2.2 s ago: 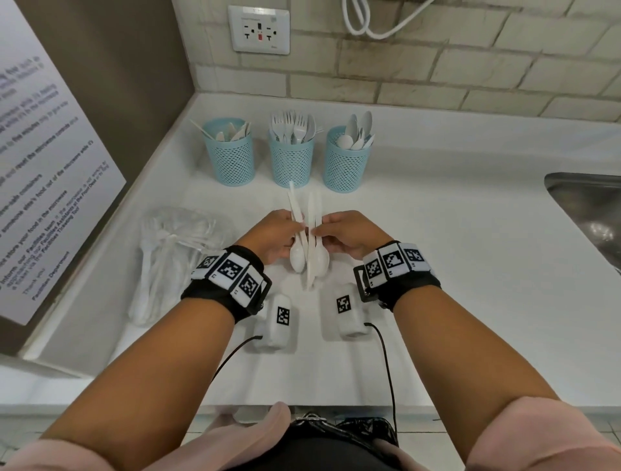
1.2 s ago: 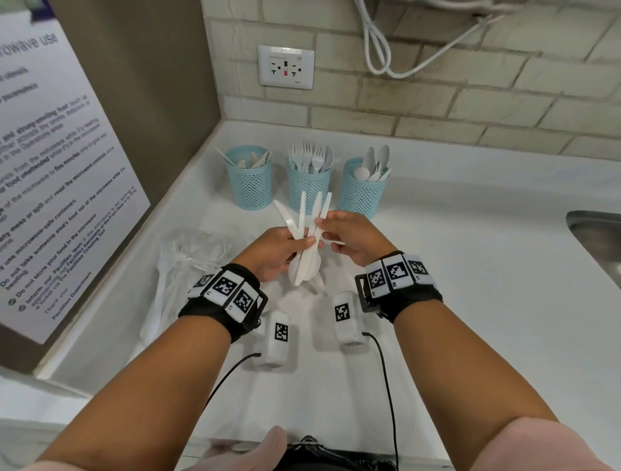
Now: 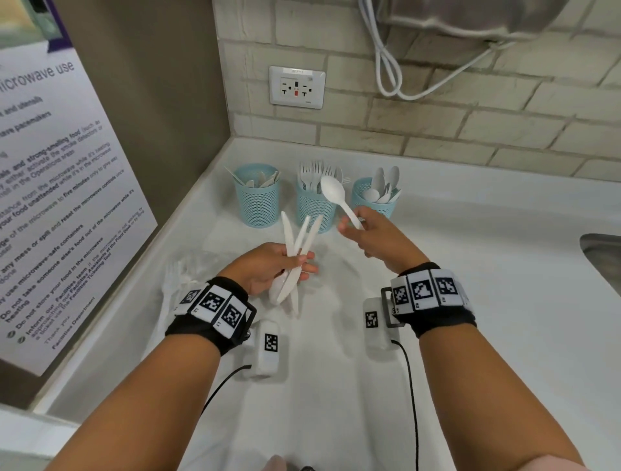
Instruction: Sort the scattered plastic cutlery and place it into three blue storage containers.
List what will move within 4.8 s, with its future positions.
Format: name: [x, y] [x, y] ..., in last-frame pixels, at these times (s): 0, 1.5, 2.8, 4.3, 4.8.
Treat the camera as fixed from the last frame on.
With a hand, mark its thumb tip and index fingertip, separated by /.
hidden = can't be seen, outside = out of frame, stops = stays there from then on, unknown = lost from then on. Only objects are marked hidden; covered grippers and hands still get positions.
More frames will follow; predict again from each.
white plastic spoon: [343, 204] [331, 227] [392, 160] hidden hidden
white plastic spoon: [292, 260] [325, 223] [395, 157] hidden hidden
pair of white plastic knives: [295, 260] [283, 256] [311, 207] [309, 194] [308, 215]
left hand: [304, 259]/[312, 258] [292, 221]/[287, 219] [321, 179]/[327, 182] [320, 212]/[320, 220] [292, 203]/[294, 197]
right hand: [340, 221]/[342, 222] [336, 232]/[325, 235] [379, 153]/[389, 144] [313, 182]/[313, 192] [309, 207]/[303, 211]

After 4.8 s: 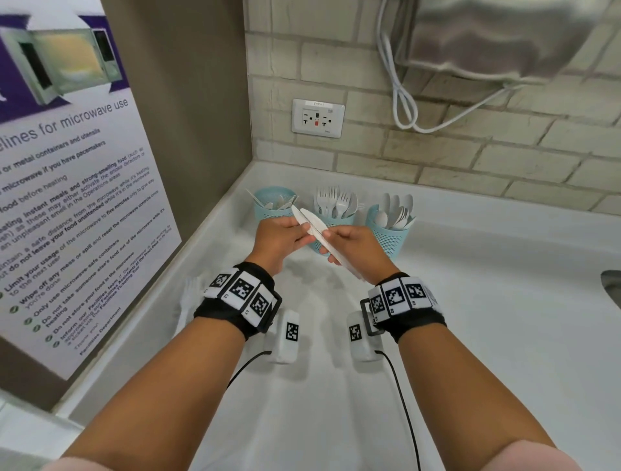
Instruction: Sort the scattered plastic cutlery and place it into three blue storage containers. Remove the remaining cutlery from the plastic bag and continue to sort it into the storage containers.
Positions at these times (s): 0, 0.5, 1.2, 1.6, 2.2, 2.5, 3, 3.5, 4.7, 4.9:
pair of white plastic knives: [323, 239] [316, 248] [304, 154] [278, 204] hidden hidden hidden hidden hidden hidden
clear plastic cutlery bag: [191, 299] [191, 299] [236, 314] [235, 312] [232, 314] [270, 288] [331, 298] [326, 304] [323, 298] [328, 290]
left hand: [309, 226]/[310, 221] [305, 220]/[310, 222] [236, 273]/[206, 254] [221, 295]/[196, 278] [224, 286]/[219, 272] [276, 252]/[278, 234] [346, 273]/[349, 244] [310, 286]/[329, 268] [335, 258]/[333, 261] [322, 248]/[315, 250]
right hand: [325, 231]/[318, 234] [310, 239]/[303, 249] [296, 150]/[296, 155] [275, 188]/[289, 191] [285, 168]/[288, 152] [311, 162]/[303, 154] [354, 258]/[345, 256] [332, 287]/[326, 276] [343, 268]/[343, 265] [365, 254]/[366, 256]

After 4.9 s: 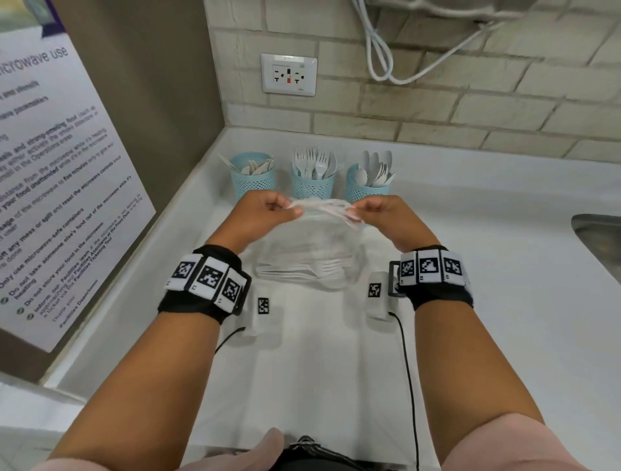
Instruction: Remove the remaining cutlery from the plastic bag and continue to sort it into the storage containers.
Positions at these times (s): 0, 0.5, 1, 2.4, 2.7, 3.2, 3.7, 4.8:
left hand: [303, 208]/[295, 211] [314, 174]/[315, 184] [283, 132]/[296, 149] [257, 196]/[262, 186] [287, 200]/[274, 190] [278, 183]/[277, 198] [261, 187]/[264, 188] [267, 202]/[260, 204]
right hand: [346, 212]/[346, 213] [341, 165]/[332, 175] [313, 206]/[332, 220] [336, 207]/[341, 206] [367, 178]/[370, 161] [357, 151]/[382, 144] [347, 195]/[354, 192] [362, 190]/[364, 201]

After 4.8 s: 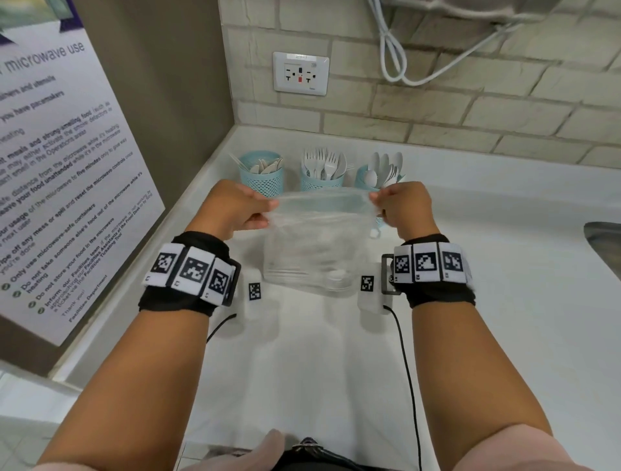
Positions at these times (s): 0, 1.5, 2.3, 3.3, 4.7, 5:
clear plastic cutlery bag: [316, 245] [312, 243] [311, 254] [312, 247] [310, 258] [310, 256]
left hand: [276, 202]/[269, 204] [255, 221]/[260, 217] [268, 216]/[256, 230] [258, 241]/[263, 232] [264, 252]/[259, 257] [257, 252]/[260, 249]
right hand: [372, 192]/[374, 203] [368, 229]/[370, 218] [361, 216]/[365, 226] [369, 250]/[365, 242] [354, 239]/[363, 242] [360, 245]/[357, 241]

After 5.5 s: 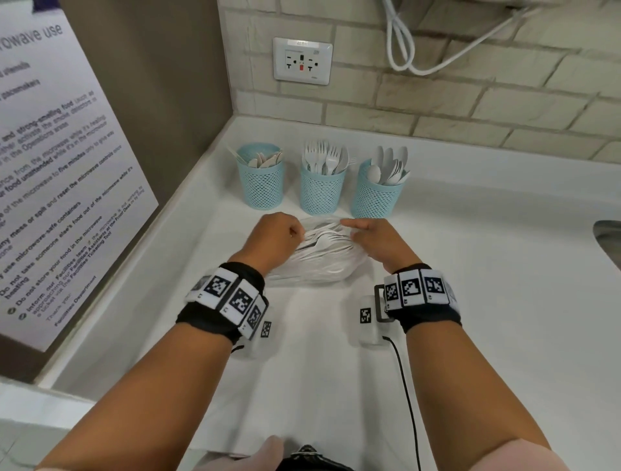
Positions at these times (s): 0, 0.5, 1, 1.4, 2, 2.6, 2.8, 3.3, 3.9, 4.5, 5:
white plastic spoon: hidden hidden hidden hidden hidden hidden hidden [330, 199] [340, 198] [383, 165] hidden
pair of white plastic knives: hidden hidden hidden [312, 221] [316, 229] [315, 231] [313, 225] [306, 204] [298, 215] stops
left hand: [298, 233]/[303, 235] [314, 260]/[309, 238] [315, 248]/[299, 246] [311, 229]/[298, 239] [314, 246]/[299, 245] [317, 240]/[291, 245] [318, 234]/[300, 247] [326, 200]/[333, 213] [315, 208]/[333, 208] [323, 198]/[337, 198] [321, 201]/[339, 200]
right hand: [355, 234]/[341, 222] [350, 235]/[343, 218] [350, 235]/[341, 223] [353, 233]/[341, 224] [349, 231]/[339, 220] [351, 220]/[348, 226] [351, 221]/[348, 225] [333, 180]/[339, 168] [355, 171]/[358, 159] [404, 153]/[394, 151] [327, 162]/[333, 151]

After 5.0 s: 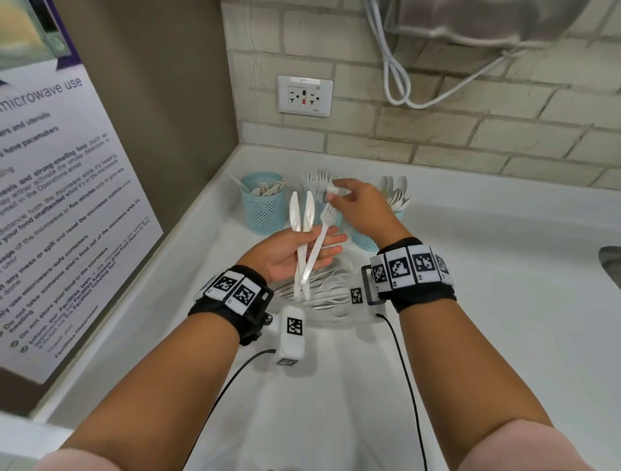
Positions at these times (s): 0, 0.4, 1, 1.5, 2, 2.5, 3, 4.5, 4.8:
clear plastic cutlery bag: [320, 294] [320, 294] [320, 294] [320, 294] [320, 294] [320, 294] [301, 296] [318, 295] [317, 294]
white plastic fork: [319, 241] [333, 196] [323, 188] hidden hidden hidden hidden hidden hidden
pair of white plastic knives: [302, 243] [286, 242] [285, 241] [285, 240] [284, 204] [278, 156] [271, 187] hidden hidden
left hand: [321, 229]/[338, 229] [297, 220]/[318, 225] [290, 229]/[306, 223] [290, 223]/[306, 223] [282, 210]/[291, 224] [265, 280]/[261, 257] [259, 279]/[273, 276] [312, 282]/[302, 276] [309, 276]/[307, 263]
right hand: [327, 192]/[333, 181] [371, 158]/[365, 158] [330, 182]/[328, 174] [292, 206]/[294, 192] [284, 186]/[286, 183] [299, 120]/[291, 127] [275, 172]/[269, 170] [355, 270]/[340, 248] [357, 266]/[342, 246]

